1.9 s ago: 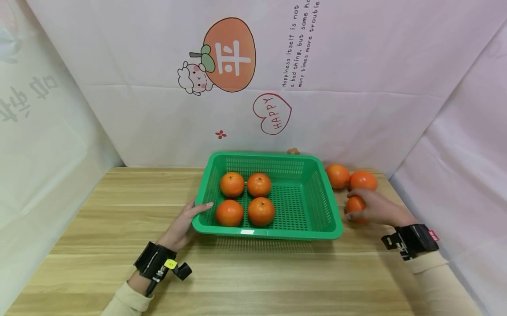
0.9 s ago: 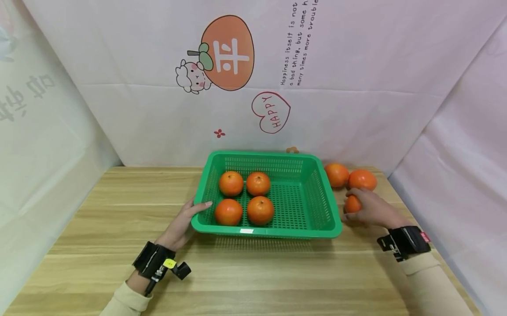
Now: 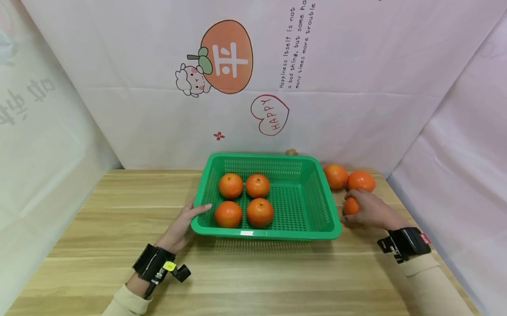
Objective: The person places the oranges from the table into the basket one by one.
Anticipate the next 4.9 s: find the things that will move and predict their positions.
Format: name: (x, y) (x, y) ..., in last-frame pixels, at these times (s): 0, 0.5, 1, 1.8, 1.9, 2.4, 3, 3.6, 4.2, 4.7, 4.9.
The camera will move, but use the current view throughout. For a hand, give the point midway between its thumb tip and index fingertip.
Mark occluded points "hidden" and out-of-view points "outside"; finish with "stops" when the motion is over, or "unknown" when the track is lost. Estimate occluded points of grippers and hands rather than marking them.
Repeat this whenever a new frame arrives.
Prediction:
orange: (355, 207) (355, 204) (353, 197) (351, 182) (349, 180) (340, 174) (324, 169) (298, 164) (284, 168) (283, 176) (282, 178)
right hand: (348, 213) (350, 207) (345, 202) (343, 186) (342, 184) (332, 179) (315, 173) (290, 169) (278, 174) (277, 182) (276, 184)

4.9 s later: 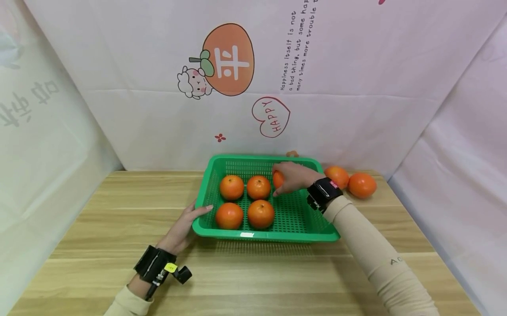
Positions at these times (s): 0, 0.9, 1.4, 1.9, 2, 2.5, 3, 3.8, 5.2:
right hand: (277, 186) (278, 194) (277, 197) (277, 195) (277, 195) (279, 193) (283, 183) (304, 169) (358, 174)

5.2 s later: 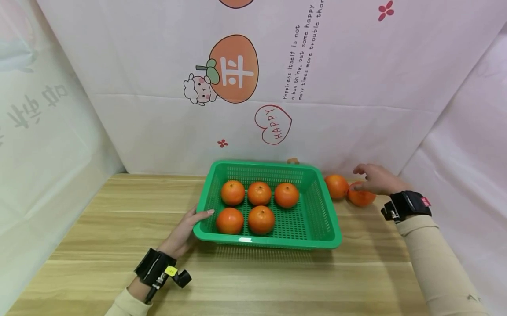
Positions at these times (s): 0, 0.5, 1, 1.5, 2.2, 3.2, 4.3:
orange: (361, 194) (361, 194) (365, 199) (364, 199) (366, 202) (364, 194) (331, 184)
right hand: (357, 181) (362, 188) (360, 199) (359, 203) (362, 203) (359, 200) (326, 189)

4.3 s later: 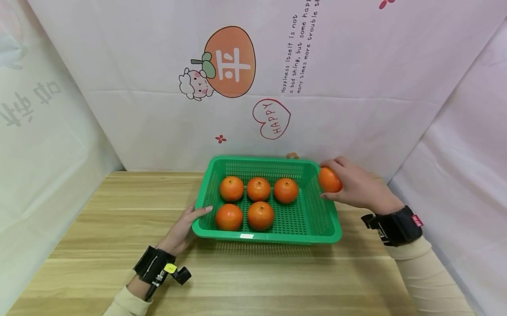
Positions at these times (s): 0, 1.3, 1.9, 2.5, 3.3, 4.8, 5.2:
orange: (331, 179) (288, 206) (287, 216) (288, 218) (301, 223) stops
right hand: (325, 184) (285, 215) (284, 220) (285, 222) (304, 200) (336, 173) (334, 178)

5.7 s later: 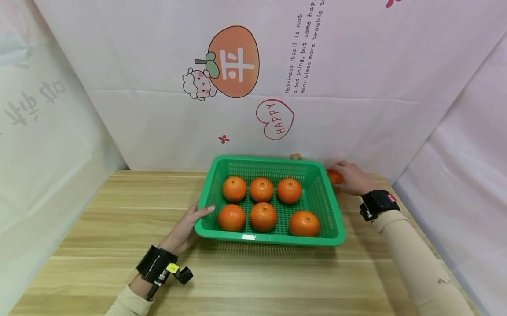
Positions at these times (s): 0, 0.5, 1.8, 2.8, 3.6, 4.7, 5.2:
orange: (336, 181) (332, 180) (333, 182) (344, 176) (336, 162) (296, 179) (282, 194)
right hand: (334, 178) (329, 179) (332, 183) (339, 177) (327, 165) (288, 183) (277, 199)

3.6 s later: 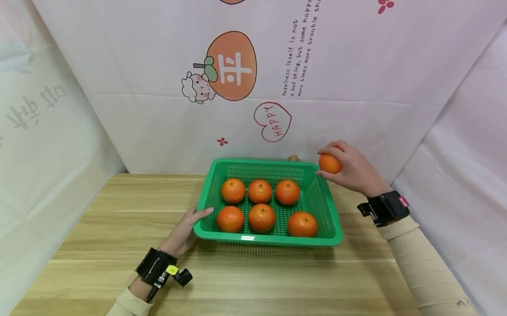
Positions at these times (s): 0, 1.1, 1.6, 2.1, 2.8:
orange: (332, 162) (293, 180) (280, 195) (279, 203) hidden
right hand: (324, 166) (286, 184) (275, 200) (274, 209) unknown

